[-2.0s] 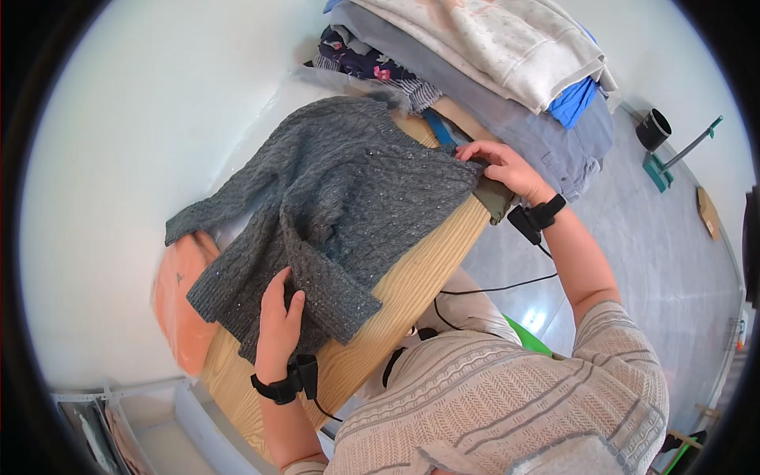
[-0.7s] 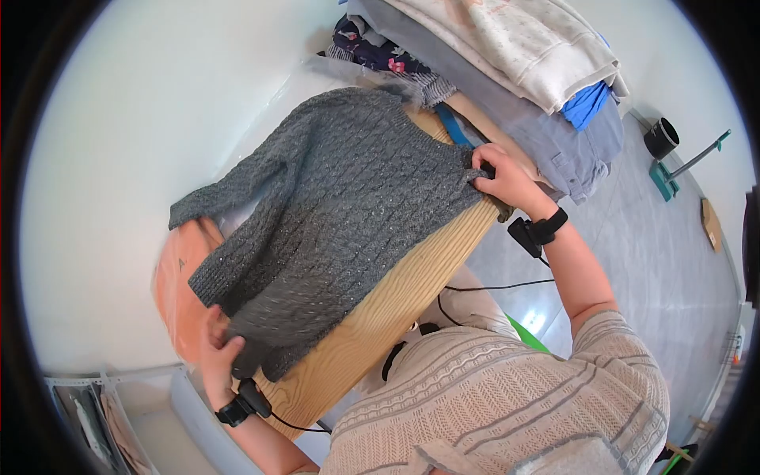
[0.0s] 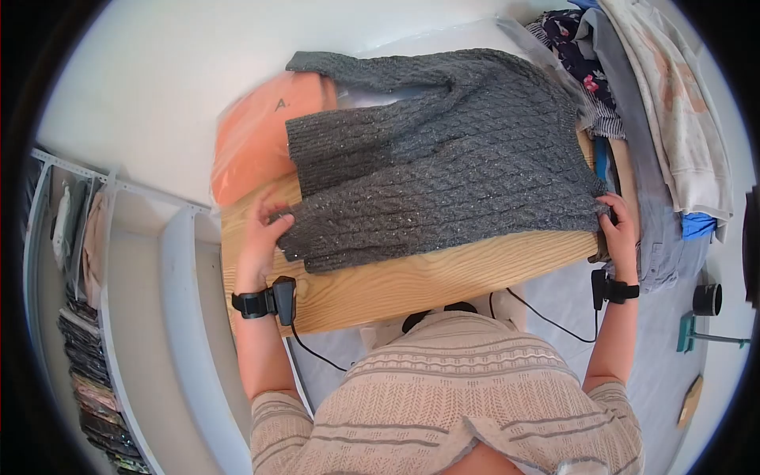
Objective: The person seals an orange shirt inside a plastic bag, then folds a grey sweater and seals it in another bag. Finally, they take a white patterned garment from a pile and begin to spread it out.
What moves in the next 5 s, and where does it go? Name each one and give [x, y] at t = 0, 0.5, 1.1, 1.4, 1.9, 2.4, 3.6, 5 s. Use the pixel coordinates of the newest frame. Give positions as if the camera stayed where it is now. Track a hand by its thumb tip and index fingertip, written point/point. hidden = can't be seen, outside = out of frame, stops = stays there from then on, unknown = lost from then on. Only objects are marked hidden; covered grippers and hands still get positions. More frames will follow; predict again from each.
grey cable-knit sweater: [451, 166] [448, 163] [449, 170] [441, 215] [431, 208] [429, 202] [461, 232] [498, 223]
left hand: [288, 223]/[276, 195] [320, 251]/[320, 212] [310, 271]/[333, 235] [315, 328]/[341, 292] [292, 237]/[293, 202] [311, 213]/[314, 179] [325, 243]/[338, 216] [402, 211]/[403, 159]
right hand: [603, 217]/[601, 202] [602, 217]/[600, 200] [576, 227]/[555, 203] [576, 266]/[547, 245] [513, 139]/[501, 117] [446, 72]/[452, 67] [550, 210]/[551, 190] [582, 170]/[561, 155]

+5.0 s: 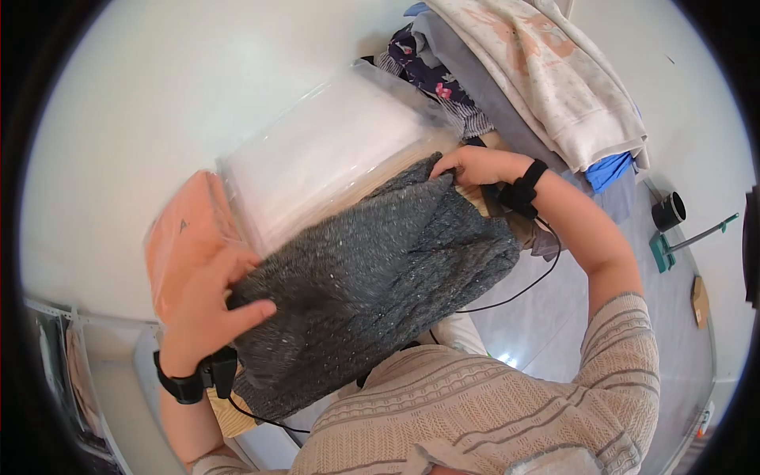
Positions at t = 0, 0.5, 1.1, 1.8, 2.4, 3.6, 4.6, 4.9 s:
grey cable-knit sweater: [374, 279] [333, 300] [320, 309] [318, 313] [312, 321] [313, 320] [295, 324] [308, 318]
left hand: [267, 312]/[253, 271] [206, 352]/[194, 327] [192, 337]/[187, 320] [251, 357]/[250, 326] [265, 358]/[257, 329] [216, 347]/[227, 345] [195, 369]/[201, 365] [234, 375]/[237, 381]
right hand: [459, 181]/[432, 178] [434, 174]/[436, 173] [416, 171]/[436, 169] [356, 269]/[320, 247] [356, 309]/[319, 275] [357, 324]/[348, 292] [342, 306]/[325, 295] [340, 308]/[324, 298]

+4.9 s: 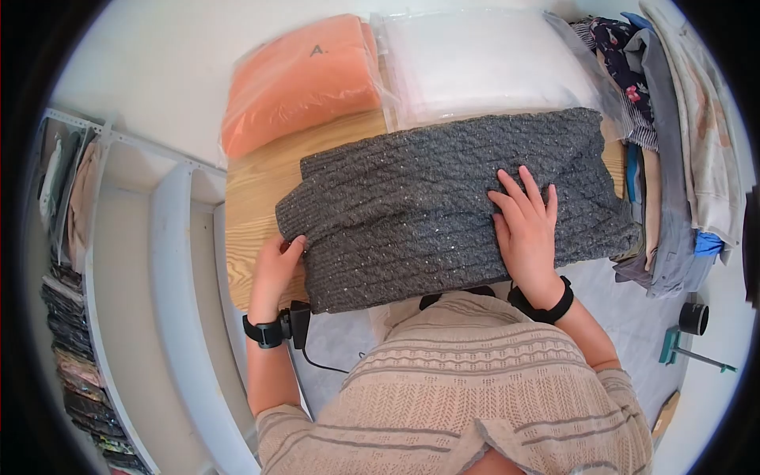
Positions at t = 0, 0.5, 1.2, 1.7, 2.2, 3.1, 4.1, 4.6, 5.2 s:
grey cable-knit sweater: [449, 210] [442, 211] [457, 200] [466, 198] [492, 201] [581, 191] [562, 189] [573, 186] [561, 197]
left hand: [301, 239]/[298, 248] [285, 224]/[296, 225] [289, 212]/[302, 205] [303, 211]/[311, 202] [282, 187]/[303, 178] [570, 216]/[580, 165] [570, 254]/[592, 211] [561, 261]/[587, 235] [563, 139]/[576, 106]
right hand: [502, 217]/[496, 198] [455, 219]/[439, 195] [449, 224]/[447, 186] [480, 219]/[490, 173] [489, 233]/[499, 190] [576, 196]/[554, 181] [574, 110]/[573, 117] [576, 112]/[578, 103] [583, 120]/[587, 120]

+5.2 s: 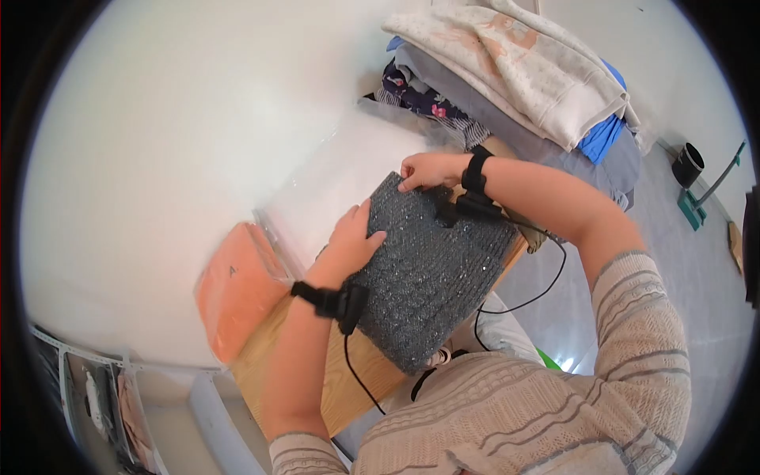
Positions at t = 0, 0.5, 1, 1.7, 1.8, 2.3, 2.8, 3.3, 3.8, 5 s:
grey cable-knit sweater: [422, 267] [430, 265] [425, 269] [430, 270] [430, 269] [427, 270] [427, 291] [406, 298] [418, 295] [419, 262]
left hand: [378, 234]/[370, 199] [398, 223]/[390, 206] [368, 206]/[369, 199] [392, 218]/[378, 190] [392, 217]/[378, 192] [387, 220]/[375, 211] [365, 253]/[357, 255] [345, 330]/[347, 297] [363, 353]/[356, 311] [362, 264]/[356, 245]
right hand: [398, 191]/[405, 185] [428, 178]/[430, 176] [415, 196]/[398, 184] [462, 197]/[452, 195] [483, 194]/[476, 187] [490, 257]/[496, 234] [496, 277]/[502, 254] [477, 289]/[486, 263] [478, 367]/[465, 318] [482, 226]/[478, 216]

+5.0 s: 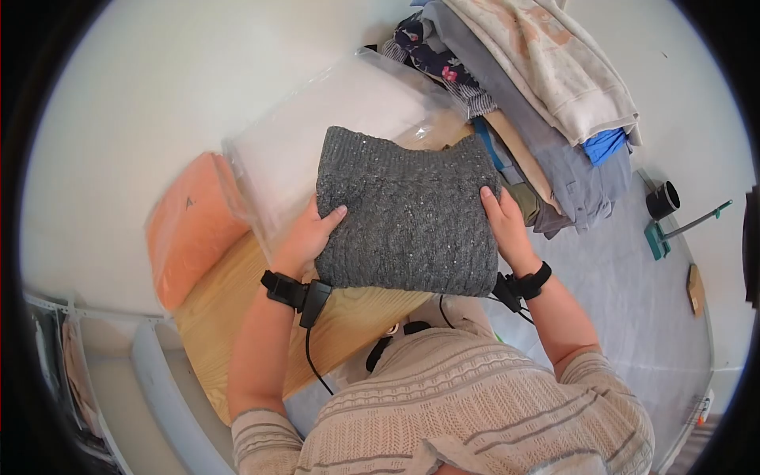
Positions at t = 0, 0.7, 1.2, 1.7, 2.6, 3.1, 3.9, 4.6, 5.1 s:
grey cable-knit sweater: [407, 216] [411, 209] [414, 196] [412, 197] [405, 199] [403, 205] [383, 246] [373, 242] [380, 242]
left hand: [344, 208]/[338, 187] [353, 195]/[354, 171] [359, 183]/[354, 160] [357, 157]/[365, 152] [334, 169]/[334, 152] [421, 275]/[436, 251] [375, 331]/[377, 279] [377, 309]/[384, 273] [382, 316]/[382, 272]
right hand: [481, 191]/[476, 182] [477, 174]/[481, 165] [475, 169]/[486, 170] [476, 160]/[485, 166] [448, 235]/[427, 200] [455, 258]/[439, 212] [454, 270]/[420, 250] [388, 213]/[335, 228] [398, 218]/[370, 219]

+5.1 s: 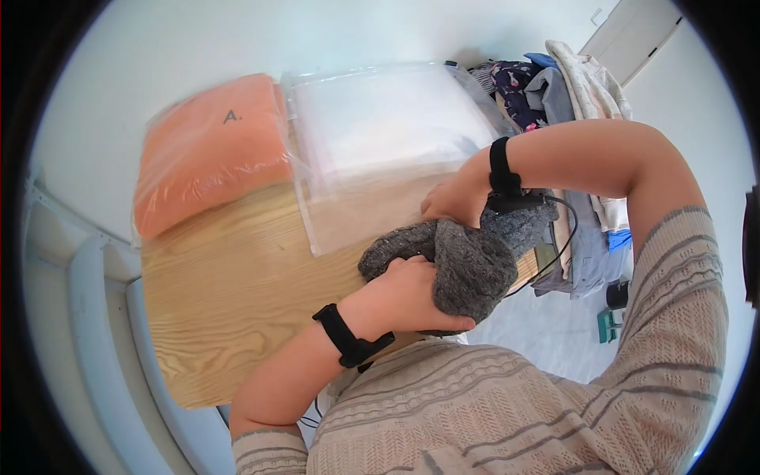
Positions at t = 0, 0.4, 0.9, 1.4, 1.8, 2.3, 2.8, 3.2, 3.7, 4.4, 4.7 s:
grey cable-knit sweater: [461, 255] [473, 272] [571, 235] [558, 268] [566, 274] [573, 284] [555, 278] [517, 212] [587, 187] [618, 304] [617, 293]
clear plastic bag: [389, 148] [389, 148] [400, 151] [403, 172] [404, 168] [403, 179] [410, 144] [412, 199] [387, 204] [400, 223] [397, 215]
left hand: [470, 325]/[460, 283] [457, 354]/[451, 298] [322, 267]/[317, 232] [383, 285]/[399, 258] [370, 245]/[367, 242] [417, 277]/[422, 270] [442, 211]/[448, 199] [550, 318]/[564, 308] [488, 292]/[501, 267] [379, 332]/[386, 319] [384, 320]/[387, 310]
right hand: [472, 238]/[439, 228] [493, 264]/[454, 240] [576, 252]/[562, 234] [572, 282]/[543, 259] [579, 291]/[550, 268] [583, 300]/[557, 277] [563, 286]/[537, 269] [529, 231]/[499, 219] [571, 222]/[580, 204] [625, 323]/[621, 307] [624, 314]/[613, 294]

